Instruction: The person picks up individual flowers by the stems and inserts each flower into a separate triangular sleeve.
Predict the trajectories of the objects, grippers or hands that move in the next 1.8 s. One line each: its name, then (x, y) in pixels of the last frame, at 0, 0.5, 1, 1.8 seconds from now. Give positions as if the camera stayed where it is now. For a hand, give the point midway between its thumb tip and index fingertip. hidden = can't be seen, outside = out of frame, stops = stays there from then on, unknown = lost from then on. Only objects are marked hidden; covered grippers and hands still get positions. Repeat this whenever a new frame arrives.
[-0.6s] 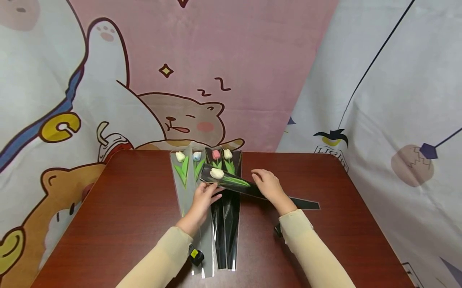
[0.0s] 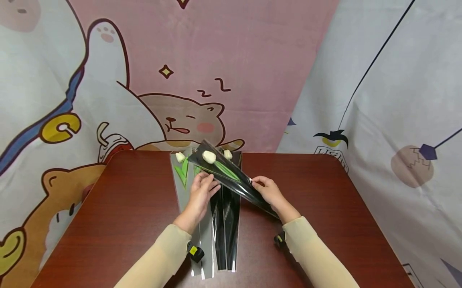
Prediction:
white tulip in black triangular sleeve: (238, 182) (238, 167) (246, 185) (247, 203)
left hand: (214, 176) (236, 180) (240, 174) (243, 189)
right hand: (254, 184) (253, 173) (258, 184) (257, 196)

